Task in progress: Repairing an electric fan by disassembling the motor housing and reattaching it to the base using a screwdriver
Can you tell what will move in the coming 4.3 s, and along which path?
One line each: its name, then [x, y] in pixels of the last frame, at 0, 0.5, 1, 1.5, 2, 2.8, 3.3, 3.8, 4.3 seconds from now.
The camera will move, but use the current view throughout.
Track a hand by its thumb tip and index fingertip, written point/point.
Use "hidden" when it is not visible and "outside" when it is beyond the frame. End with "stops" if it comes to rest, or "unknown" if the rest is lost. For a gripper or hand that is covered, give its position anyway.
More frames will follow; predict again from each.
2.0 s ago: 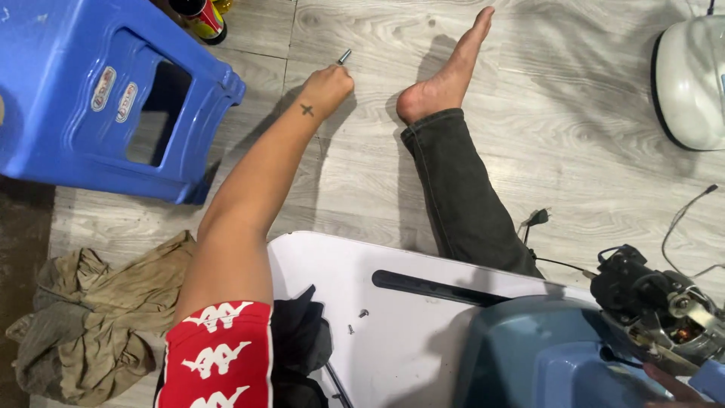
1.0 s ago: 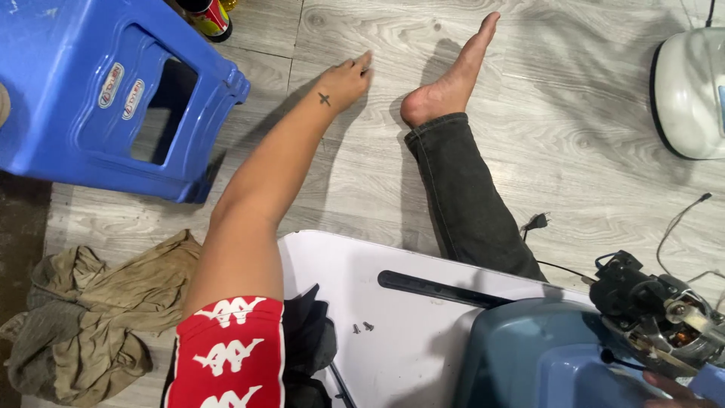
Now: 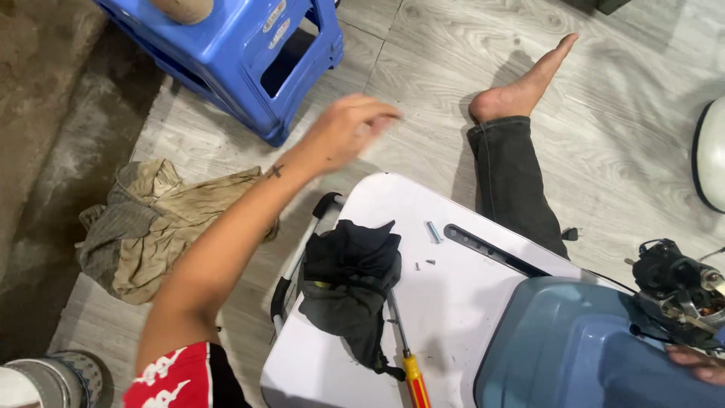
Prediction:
blue fan base with neck: [589, 349] [598, 348] [605, 351] [605, 339] [602, 347] [591, 331] [590, 326] [596, 327] [601, 333]
fan motor with blue hinge bracket: [680, 289] [693, 284] [707, 290] [695, 276] [690, 275] [677, 280] [681, 266] [685, 265] [696, 264]
left hand: [388, 121]/[399, 114] [364, 180]/[391, 165] [399, 198]/[423, 194] [342, 147]/[342, 120] [304, 128]/[289, 93] [349, 131]/[340, 102] [337, 202]/[342, 168] [324, 222]/[332, 190] [402, 190]/[406, 157]
right hand: [564, 52]/[571, 38] [562, 41]/[568, 35] [565, 45]/[570, 37] [559, 43]/[579, 27] [575, 39]/[573, 30] [582, 48]/[588, 35] [558, 73]/[605, 28] [502, 98]/[588, 18] [565, 34]/[585, 17]

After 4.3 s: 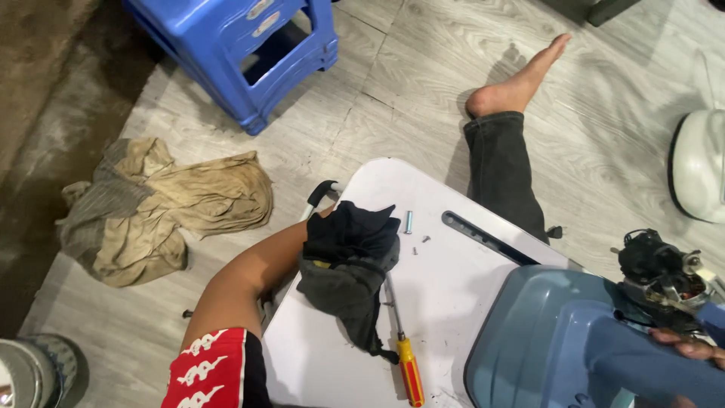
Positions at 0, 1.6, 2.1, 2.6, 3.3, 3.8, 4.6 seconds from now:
blue fan base with neck: [578, 338] hidden [514, 364] outside outside outside outside
fan motor with blue hinge bracket: [665, 272] hidden [557, 263] [561, 311] [552, 280] [581, 258] [657, 293]
wire torsion spring: hidden hidden hidden hidden hidden [587, 335] [598, 386]
left hand: [390, 196]/[394, 164] [250, 299]/[259, 261] [345, 376]/[333, 337] [501, 296]/[469, 242] [570, 313]/[537, 228] [597, 279]/[588, 200] [664, 299]/[670, 252]

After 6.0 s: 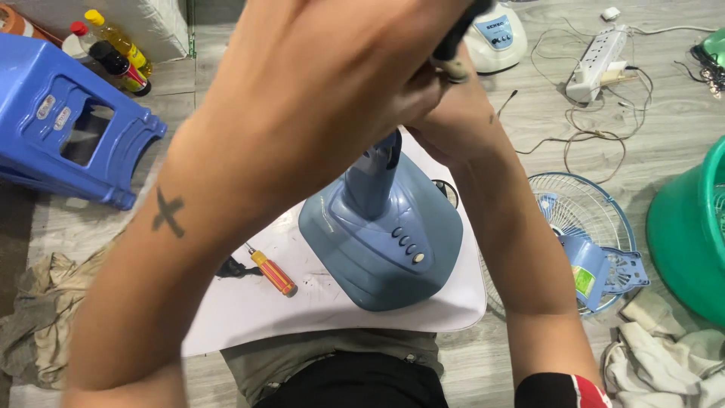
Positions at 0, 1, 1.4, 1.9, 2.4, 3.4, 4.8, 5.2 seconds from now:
blue fan base with neck: [379, 221] [373, 236] [377, 235] [373, 253] [366, 245] [366, 242] [388, 224] [371, 215]
fan motor with blue hinge bracket: [459, 34] [466, 47] [415, 53] [307, 78] [319, 81] [429, 30] [547, 37] [500, 79]
left hand: [435, 69]/outside [376, 201]/[364, 165] [391, 188]/[366, 151] [375, 210]/[376, 175] [373, 212]/[380, 177] [391, 211]/[387, 168] [404, 187]/[361, 146] [419, 188]/[360, 167]
right hand: [369, 118]/[374, 27] [325, 133]/[349, 75] [339, 134]/[380, 80] [326, 143]/[355, 54] [358, 158]/[370, 54] [353, 147]/[353, 89] [392, 109]/[454, 59] [394, 133]/[430, 78]

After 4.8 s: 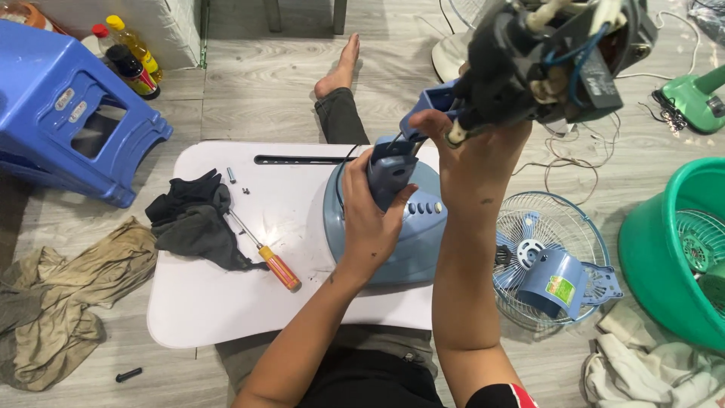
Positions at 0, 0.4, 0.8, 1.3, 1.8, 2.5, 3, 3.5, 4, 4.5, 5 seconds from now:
blue fan base with neck: [399, 221] [394, 212] [392, 214] [386, 201] [391, 199] [389, 196] [383, 193] [376, 193] [386, 204] stops
fan motor with blue hinge bracket: [549, 62] [516, 91] [546, 84] [554, 127] [569, 143] [564, 126] [557, 124] [636, 96] [636, 59] [643, 74] [644, 75]
wire torsion spring: hidden hidden hidden hidden [447, 154] [440, 151] [439, 148] [495, 126] [507, 149] [488, 169] [484, 179]
left hand: [413, 188]/[378, 148] [429, 189]/[377, 166] [438, 197]/[386, 167] [431, 198]/[391, 164] [436, 201]/[398, 167] [434, 200]/[396, 165] [427, 206]/[404, 155] [415, 193]/[395, 135] [467, 208]/[451, 160] [475, 202]/[478, 156] [479, 212]/[484, 162]
right hand: [412, 116]/[473, 75] [417, 134]/[456, 87] [432, 151]/[464, 77] [435, 161]/[481, 84] [458, 175]/[519, 89] [459, 170]/[510, 92] [450, 163]/[506, 71] [542, 137]/[605, 34] [588, 147]/[562, 55] [556, 182]/[546, 73] [554, 187]/[545, 82]

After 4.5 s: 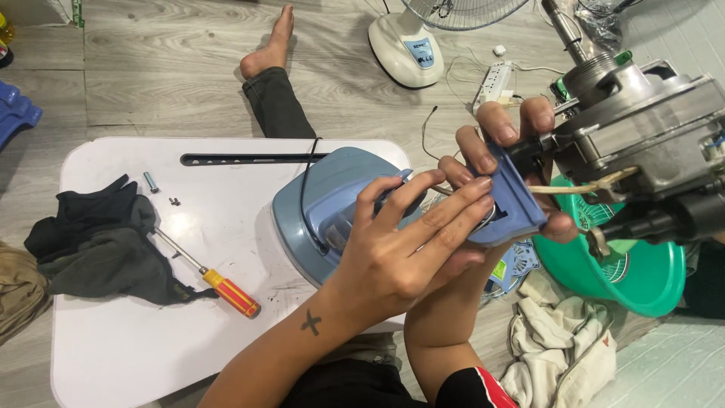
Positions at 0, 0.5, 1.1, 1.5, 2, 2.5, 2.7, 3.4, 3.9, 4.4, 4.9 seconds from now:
fan motor with blue hinge bracket: [640, 142] [642, 143] [634, 148] [635, 133] [531, 67] [445, 46] [400, 45] [321, 29] [328, 43] [334, 51] [328, 50]
wire torsion spring: [489, 213] [484, 221] [474, 224] [481, 223] [434, 217] [434, 215] [433, 197] [428, 127] [428, 137] [423, 147] [419, 158]
left hand: [480, 247]/[485, 202] [476, 252]/[488, 207] [459, 248]/[476, 203] [443, 246]/[458, 203] [397, 146]/[403, 117] [415, 190]/[376, 102] [417, 185]/[412, 87] [419, 105]/[376, 14] [416, 136]/[365, 41] [415, 134]/[368, 38] [411, 137]/[372, 40]
right hand: [550, 227]/[547, 123] [548, 232]/[548, 133] [535, 228]/[535, 133] [547, 218]/[527, 129] [475, 200]/[417, 90] [458, 181]/[390, 92] [474, 156]/[398, 104] [455, 149]/[460, 105] [445, 144]/[454, 129] [443, 154]/[459, 147] [449, 161]/[452, 157]

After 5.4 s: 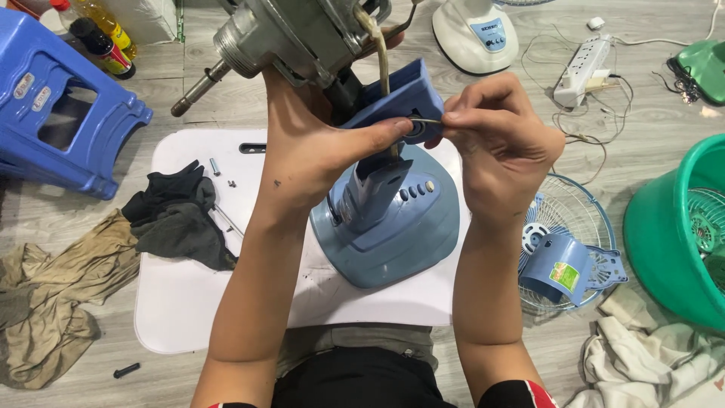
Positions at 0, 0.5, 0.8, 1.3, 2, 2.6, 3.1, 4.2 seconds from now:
fan motor with blue hinge bracket: [300, 40] [288, 44] [289, 46] [292, 43] [306, 41] [311, 46] [322, 46] [373, 38]
left hand: [405, 132]/[346, 28] [398, 126]/[323, 23] [400, 125]/[331, 26] [401, 123]/[318, 21] [399, 135]/[333, 19] [396, 137]/[338, 27] [395, 143]/[340, 36] [384, 135]/[334, 12]
right hand: [442, 124]/[452, 118] [443, 130]/[456, 129] [440, 138]/[452, 141] [433, 143]/[439, 144] [437, 139]/[444, 141] [426, 135]/[439, 157] [426, 138]/[436, 156] [427, 146]/[429, 144]

